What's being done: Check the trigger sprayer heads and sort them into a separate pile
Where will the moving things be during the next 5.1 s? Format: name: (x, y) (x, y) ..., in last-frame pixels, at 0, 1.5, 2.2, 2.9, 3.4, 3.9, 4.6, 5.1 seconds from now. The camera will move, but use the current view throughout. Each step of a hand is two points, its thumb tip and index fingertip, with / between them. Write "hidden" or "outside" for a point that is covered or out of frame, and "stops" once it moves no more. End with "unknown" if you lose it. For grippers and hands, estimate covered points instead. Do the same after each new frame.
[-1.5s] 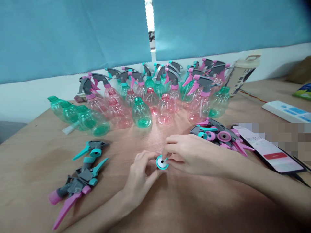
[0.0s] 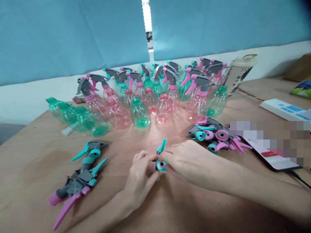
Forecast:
teal and gray trigger sprayer head: (161, 162) (157, 160) (160, 160) (159, 164) (160, 167) (164, 168) (213, 130) (213, 129)
left hand: (160, 167)/(161, 160) (160, 165)/(159, 160) (160, 168)/(152, 154) (160, 176)/(153, 164) (158, 174)/(161, 179) (165, 179)/(164, 176) (122, 175)/(119, 164) unknown
right hand: (167, 164)/(166, 167) (167, 165)/(165, 163) (161, 178)/(164, 162) (159, 179)/(158, 160) (163, 180)/(154, 161) (166, 180)/(162, 167) (215, 134)/(207, 129) (195, 153)/(188, 142)

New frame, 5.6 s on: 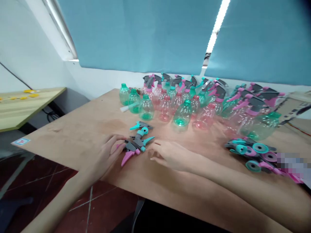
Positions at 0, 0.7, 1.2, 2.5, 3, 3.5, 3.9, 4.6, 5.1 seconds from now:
teal and gray trigger sprayer head: (141, 127) (142, 129) (157, 129) (207, 140) (207, 139) (206, 141) (207, 140) (208, 140) (212, 137)
left hand: (125, 145)/(127, 140) (134, 128)/(135, 127) (152, 130)/(154, 128) (210, 148)/(219, 138) (210, 146)/(214, 147) (208, 147)/(215, 146) (209, 146)/(216, 146) (212, 146)/(218, 147) (216, 144)/(221, 143)
right hand: (154, 159)/(151, 155) (153, 131)/(142, 127) (160, 134)/(157, 130) (217, 147)/(208, 139) (216, 143)/(212, 141) (216, 146)/(214, 139) (219, 147)/(215, 139) (219, 143)/(216, 140) (223, 143)/(221, 138)

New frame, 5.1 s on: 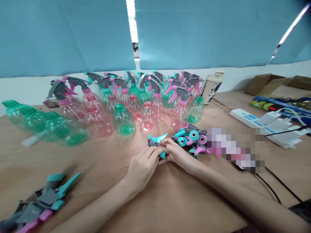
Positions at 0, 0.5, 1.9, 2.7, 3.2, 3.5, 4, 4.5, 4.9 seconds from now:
left hand: (158, 156)/(163, 151) (159, 151)/(165, 147) (159, 150)/(162, 144) (157, 149)/(162, 144) (156, 149)/(162, 144) (157, 150)/(162, 144) stops
right hand: (164, 152)/(162, 146) (166, 149)/(165, 143) (163, 145)/(169, 154) (167, 146)/(165, 147) (167, 148)/(162, 148) (166, 148)/(162, 147) stops

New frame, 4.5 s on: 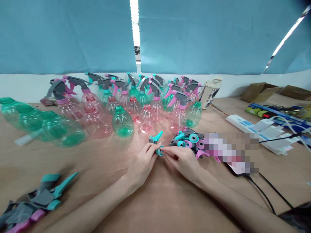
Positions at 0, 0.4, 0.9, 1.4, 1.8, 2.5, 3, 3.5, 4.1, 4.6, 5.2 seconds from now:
teal and gray trigger sprayer head: (156, 144) (157, 145) (158, 144) (156, 144) (154, 146) (157, 147) (164, 152) (166, 152) (165, 152) (165, 155) (177, 178)
left hand: (155, 153)/(162, 148) (157, 154)/(163, 148) (157, 154)/(163, 146) (156, 155)/(162, 149) (156, 153)/(160, 149) (160, 157)/(163, 149) (162, 161)/(168, 152) (164, 163)/(170, 153) (163, 161)/(168, 149) (163, 161)/(166, 150) (172, 179)/(168, 164)
right hand: (165, 154)/(160, 151) (164, 154)/(160, 151) (165, 153)/(163, 150) (165, 154)/(162, 150) (164, 155)/(164, 154) (168, 155)/(163, 154) (170, 158)/(169, 161) (169, 160)/(168, 161) (169, 158)/(168, 159) (168, 158)/(167, 158) (175, 181)/(172, 169)

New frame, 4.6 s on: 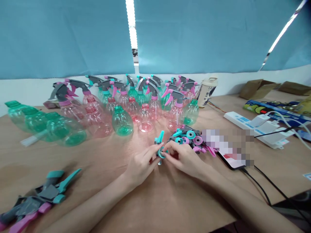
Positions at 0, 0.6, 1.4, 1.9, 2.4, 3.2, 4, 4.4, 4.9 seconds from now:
teal and gray trigger sprayer head: (160, 149) (171, 169) (200, 139) (195, 141) (197, 140) stops
teal and gray trigger sprayer head: (53, 188) (53, 188) (53, 188) (51, 191) (93, 178) (139, 164) (149, 159) (146, 160) (149, 163)
pink and gray trigger sprayer head: (29, 208) (29, 208) (29, 208) (32, 211) (74, 194) (127, 174) (112, 173) stops
left hand: (161, 157)/(163, 146) (168, 172)/(165, 158) (154, 172)/(155, 166) (63, 190)/(66, 183) unknown
right hand: (165, 154)/(164, 153) (171, 173)/(168, 163) (197, 145)/(188, 140) (195, 143)/(187, 134) (191, 146)/(187, 131) (182, 147)/(182, 138) (158, 161)/(156, 163) (152, 193)/(144, 164) (155, 174)/(148, 160)

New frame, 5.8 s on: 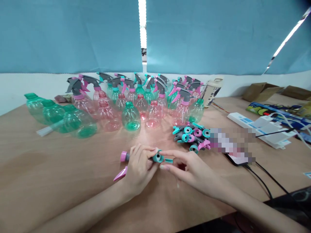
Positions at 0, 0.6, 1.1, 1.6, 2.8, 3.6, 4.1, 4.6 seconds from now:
right hand: (164, 168)/(157, 154) (160, 177)/(155, 156) (162, 169)/(155, 156) (158, 170)/(158, 158) (157, 173)/(159, 159) (157, 178)/(157, 156) (163, 170)/(160, 159) (161, 165)/(164, 158)

